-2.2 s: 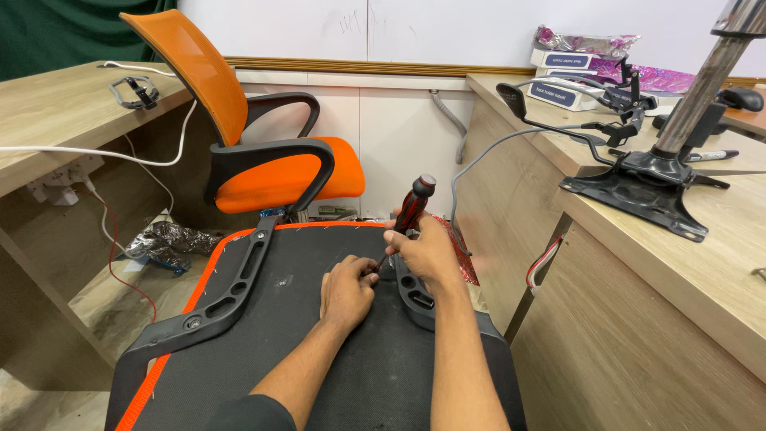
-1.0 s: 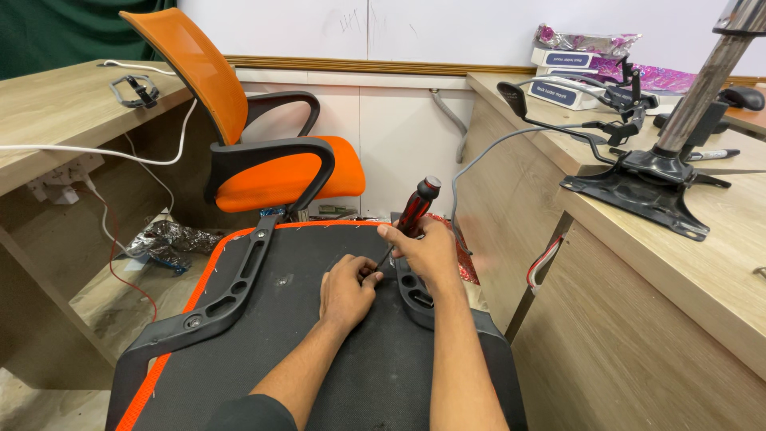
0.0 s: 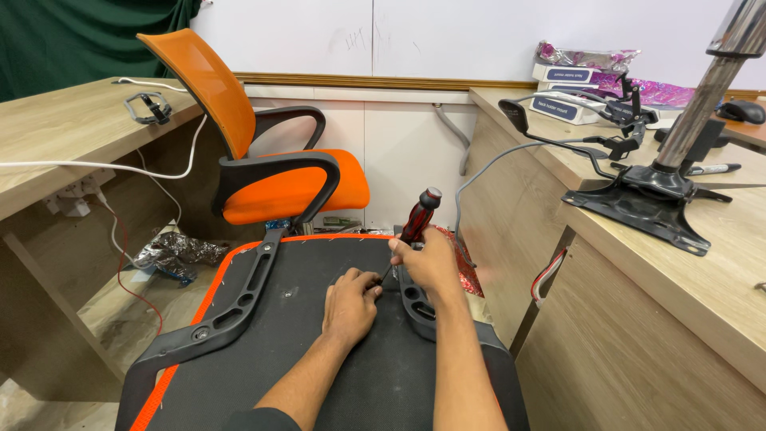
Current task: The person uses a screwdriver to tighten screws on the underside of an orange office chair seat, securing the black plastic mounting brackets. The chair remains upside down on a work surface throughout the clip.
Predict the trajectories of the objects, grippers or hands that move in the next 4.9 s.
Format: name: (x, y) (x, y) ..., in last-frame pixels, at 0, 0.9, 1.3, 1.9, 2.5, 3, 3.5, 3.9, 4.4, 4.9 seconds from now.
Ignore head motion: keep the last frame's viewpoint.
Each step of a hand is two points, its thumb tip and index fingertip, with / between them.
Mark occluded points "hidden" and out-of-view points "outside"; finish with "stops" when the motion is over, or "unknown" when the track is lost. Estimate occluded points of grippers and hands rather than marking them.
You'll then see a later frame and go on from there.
right hand: (392, 241)/(402, 238) (400, 242)/(401, 223) (401, 244)/(401, 222) (396, 243)/(404, 234) (397, 244)/(410, 244) (392, 243)/(399, 222) (398, 246)/(402, 225) (395, 248)/(398, 229) (393, 248)/(402, 233) (390, 247)/(405, 244)

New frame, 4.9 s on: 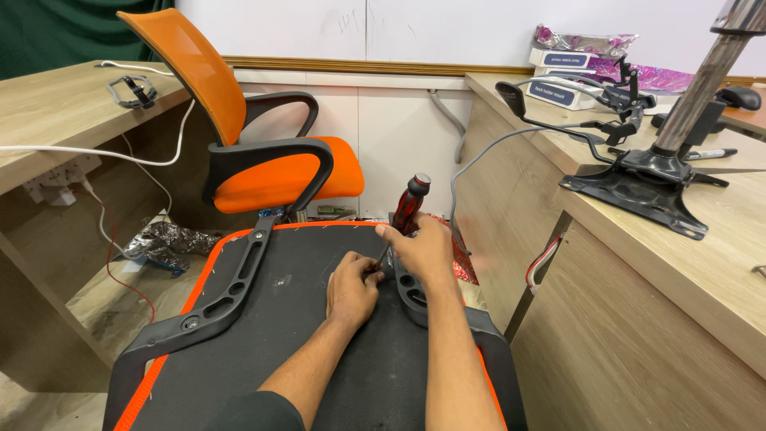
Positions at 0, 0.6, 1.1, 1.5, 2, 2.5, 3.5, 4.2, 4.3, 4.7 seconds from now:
right hand: (384, 233)/(400, 230) (390, 240)/(391, 222) (388, 235)/(390, 215) (389, 234)/(395, 219) (386, 234)/(402, 232) (384, 233)/(401, 226) (390, 230)/(396, 215) (386, 235)/(400, 228) (393, 231)/(398, 211) (391, 234)/(393, 215)

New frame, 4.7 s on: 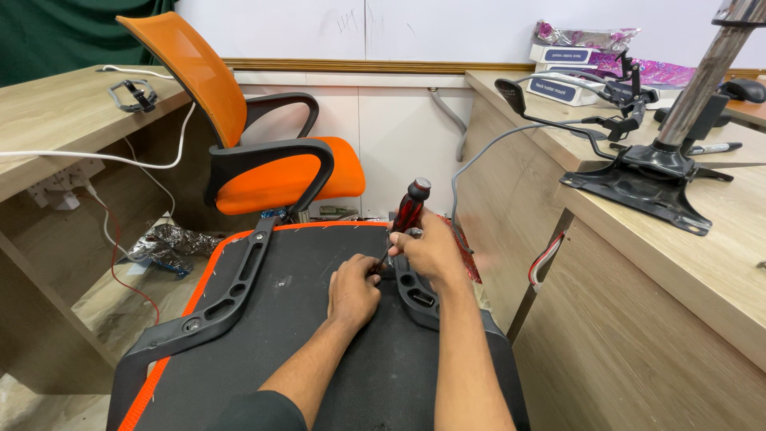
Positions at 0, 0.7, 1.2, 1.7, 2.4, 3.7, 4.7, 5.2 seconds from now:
right hand: (390, 234)/(392, 215) (389, 235)/(406, 227) (382, 234)/(407, 237) (380, 240)/(398, 226) (386, 231)/(397, 213) (387, 238)/(402, 227) (390, 235)/(398, 219) (386, 231)/(404, 220)

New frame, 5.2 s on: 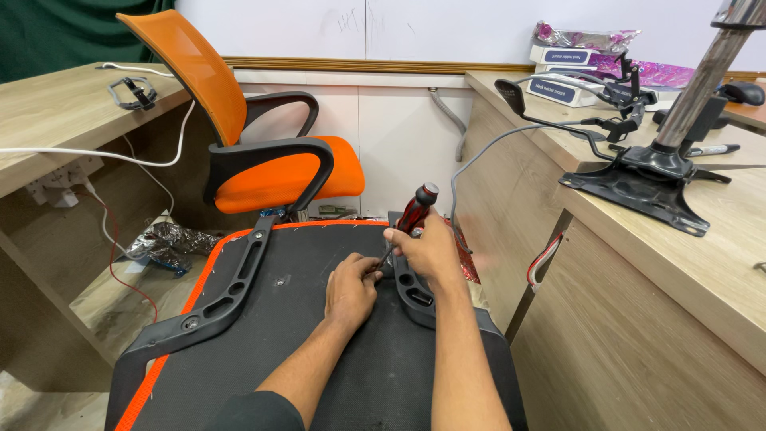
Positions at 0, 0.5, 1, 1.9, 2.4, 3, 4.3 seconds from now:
right hand: (385, 231)/(403, 220) (385, 222)/(404, 206) (387, 219)/(401, 200) (387, 219)/(414, 228) (381, 218)/(404, 221) (383, 222)/(397, 210) (383, 221)/(407, 219)

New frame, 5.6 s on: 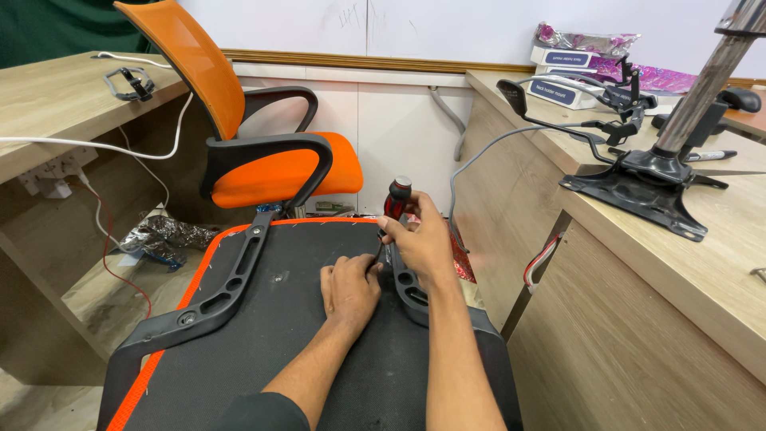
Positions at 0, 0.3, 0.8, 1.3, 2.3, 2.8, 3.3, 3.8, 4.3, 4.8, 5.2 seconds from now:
red and black screwdriver: (390, 218) (391, 215) (397, 215) (397, 217) (389, 214) (386, 210) (362, 200) (353, 244) (378, 261) (376, 257) (372, 249)
left hand: (377, 266)/(376, 264) (379, 264)/(374, 265) (375, 269)/(374, 266) (374, 273)/(376, 265) (371, 276)/(374, 264) (364, 280)/(366, 265) (374, 308)/(368, 281) (361, 330)/(368, 320) (384, 353)/(388, 333) (370, 345)/(375, 319) (362, 327)/(366, 309)
right hand: (381, 219)/(395, 199) (385, 218)/(405, 205) (384, 220)/(402, 205) (386, 220)/(392, 195) (375, 215)/(387, 208) (372, 210)/(385, 203) (347, 207)/(366, 202) (335, 248)/(354, 230) (363, 265)/(379, 248) (369, 263)/(377, 240) (369, 250)/(372, 237)

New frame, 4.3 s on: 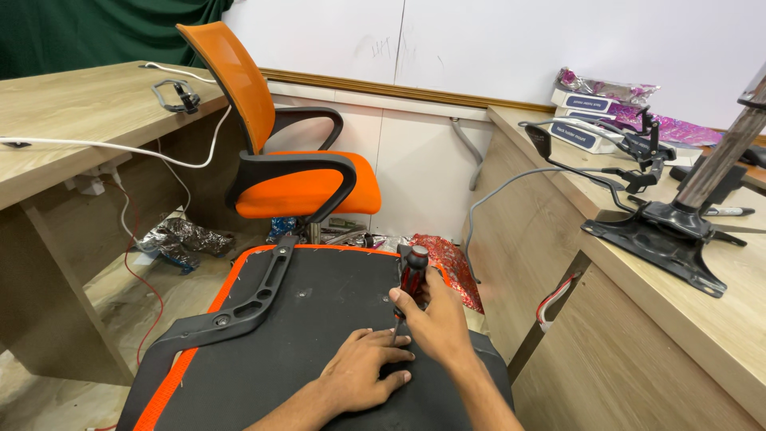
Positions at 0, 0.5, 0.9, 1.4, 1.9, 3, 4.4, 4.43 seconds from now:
red and black screwdriver: (407, 287) (406, 283) (399, 274) (400, 279) (413, 303) (423, 311) (437, 309) (436, 308)
left hand: (405, 378)/(408, 358) (392, 369)/(396, 343) (384, 350)/(388, 332) (370, 346)/(374, 340) (394, 385)/(392, 364) (379, 379)/(379, 367) (394, 373)/(396, 343) (393, 374)/(395, 344)
right hand: (393, 290)/(408, 275) (399, 289)/(406, 267) (397, 275)/(399, 263) (392, 283)/(402, 258) (407, 311)/(418, 266) (416, 312)/(426, 286) (428, 307)/(443, 285) (428, 308)/(442, 287)

